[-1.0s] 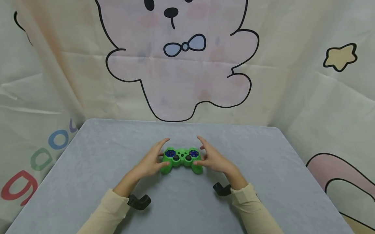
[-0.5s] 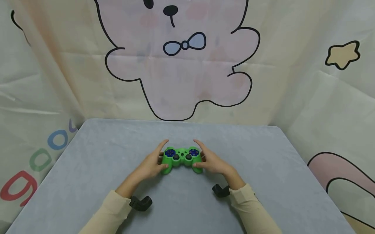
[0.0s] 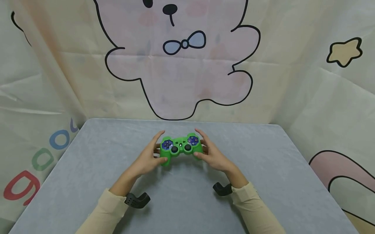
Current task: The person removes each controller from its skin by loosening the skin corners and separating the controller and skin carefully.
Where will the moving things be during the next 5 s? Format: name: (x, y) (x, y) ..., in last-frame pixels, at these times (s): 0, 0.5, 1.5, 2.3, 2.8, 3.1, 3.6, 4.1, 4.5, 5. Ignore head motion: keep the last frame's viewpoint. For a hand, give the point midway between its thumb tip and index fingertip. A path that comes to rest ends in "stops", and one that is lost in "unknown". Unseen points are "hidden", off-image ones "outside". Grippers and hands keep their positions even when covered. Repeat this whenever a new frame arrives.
blue game controller with green silicone skin: (181, 146) (181, 143) (180, 147) (178, 158) (177, 168) (177, 169) (178, 167) (179, 159) (182, 157) (184, 153)
left hand: (168, 145) (167, 141) (166, 141) (168, 150) (167, 168) (163, 171) (162, 168) (160, 155) (164, 154) (164, 154)
right hand: (197, 141) (197, 139) (194, 145) (190, 154) (190, 160) (190, 161) (191, 161) (193, 154) (194, 152) (197, 149)

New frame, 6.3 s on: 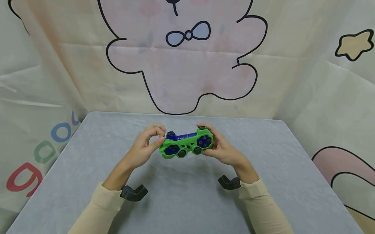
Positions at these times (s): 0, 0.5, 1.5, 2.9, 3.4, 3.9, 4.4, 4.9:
blue game controller with green silicone skin: (187, 144) (185, 139) (183, 147) (184, 156) (186, 162) (185, 160) (183, 151) (179, 150)
left hand: (166, 140) (173, 133) (177, 135) (183, 144) (185, 151) (184, 152) (178, 144) (176, 139)
right hand: (201, 139) (200, 137) (198, 141) (204, 161) (208, 165) (210, 163) (214, 153) (212, 156)

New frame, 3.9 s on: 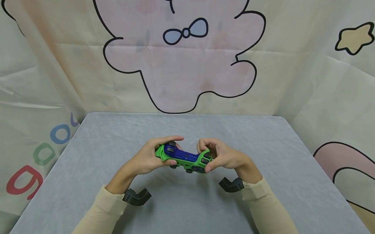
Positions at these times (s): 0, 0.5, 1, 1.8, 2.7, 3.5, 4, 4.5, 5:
blue game controller with green silicone skin: (185, 159) (182, 150) (178, 149) (177, 144) (177, 141) (182, 139) (181, 142) (180, 140) (189, 129)
left hand: (183, 151) (177, 143) (174, 138) (172, 133) (169, 129) (172, 134) (174, 145) (172, 147) (175, 131)
right hand: (209, 162) (213, 151) (211, 154) (205, 151) (192, 143) (196, 138) (191, 142) (192, 138) (203, 127)

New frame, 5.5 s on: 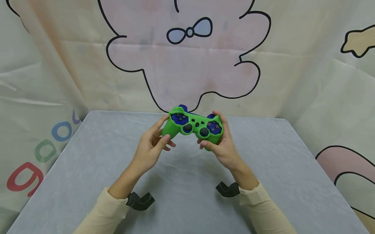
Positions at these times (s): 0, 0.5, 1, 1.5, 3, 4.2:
blue game controller with green silicone skin: (196, 125) (196, 126) (192, 127) (192, 128) (200, 123) (251, 105)
left hand: (172, 125) (177, 135) (173, 144) (174, 145) (177, 132) (177, 139)
right hand: (210, 125) (209, 127) (206, 127) (206, 127) (216, 122) (259, 107)

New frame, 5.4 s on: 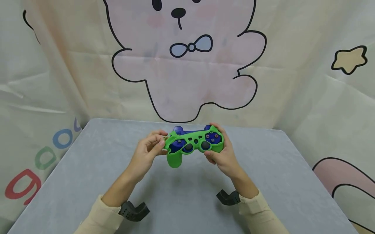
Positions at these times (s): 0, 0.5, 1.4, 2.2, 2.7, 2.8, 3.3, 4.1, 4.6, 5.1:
blue game controller with green silicone skin: (194, 141) (192, 142) (182, 151) (181, 155) (184, 147) (186, 143) (192, 138) (194, 138) (193, 138) (199, 133)
left hand: (168, 145) (168, 141) (178, 153) (180, 165) (179, 147) (178, 147) (179, 152) (169, 134) (168, 140) (171, 144)
right hand: (209, 137) (206, 139) (191, 150) (187, 154) (196, 145) (199, 142) (205, 137) (209, 135) (208, 135) (215, 131)

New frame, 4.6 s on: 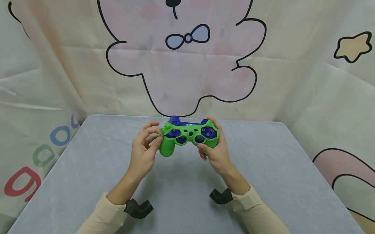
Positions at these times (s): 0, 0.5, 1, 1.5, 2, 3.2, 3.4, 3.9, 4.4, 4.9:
blue game controller with green silicone skin: (190, 133) (196, 128) (189, 138) (189, 140) (187, 136) (182, 143) (182, 142) (180, 139) (173, 131) (173, 131)
left hand: (165, 135) (168, 139) (164, 134) (163, 143) (171, 134) (178, 147) (178, 147) (172, 139) (165, 132) (165, 131)
right hand: (206, 129) (212, 126) (205, 133) (206, 133) (203, 132) (208, 136) (210, 136) (210, 129) (200, 137) (201, 150)

